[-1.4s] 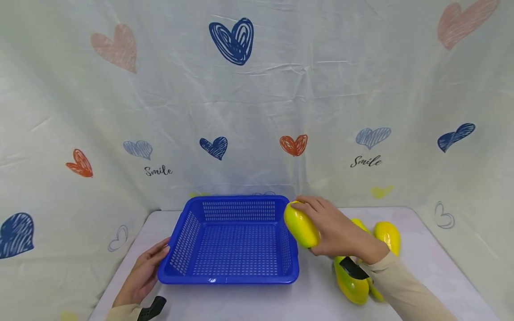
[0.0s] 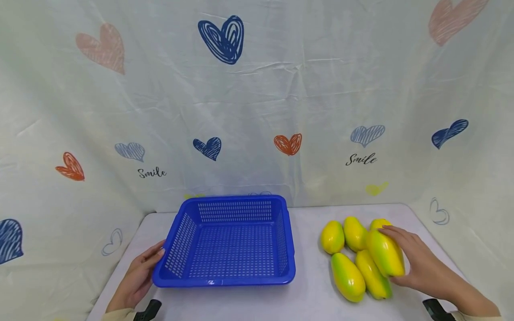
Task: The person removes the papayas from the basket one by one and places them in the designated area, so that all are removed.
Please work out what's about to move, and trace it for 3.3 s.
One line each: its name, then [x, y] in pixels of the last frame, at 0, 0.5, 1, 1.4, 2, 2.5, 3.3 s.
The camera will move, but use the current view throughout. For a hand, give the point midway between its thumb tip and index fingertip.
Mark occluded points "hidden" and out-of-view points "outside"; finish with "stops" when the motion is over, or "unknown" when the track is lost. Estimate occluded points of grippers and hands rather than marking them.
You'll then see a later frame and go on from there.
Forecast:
yellow-green papaya: [385, 253] [396, 259] [403, 267] [403, 273] stops
right hand: [382, 258] [395, 264] [403, 274] [402, 280] [400, 281] [398, 280] [402, 276]

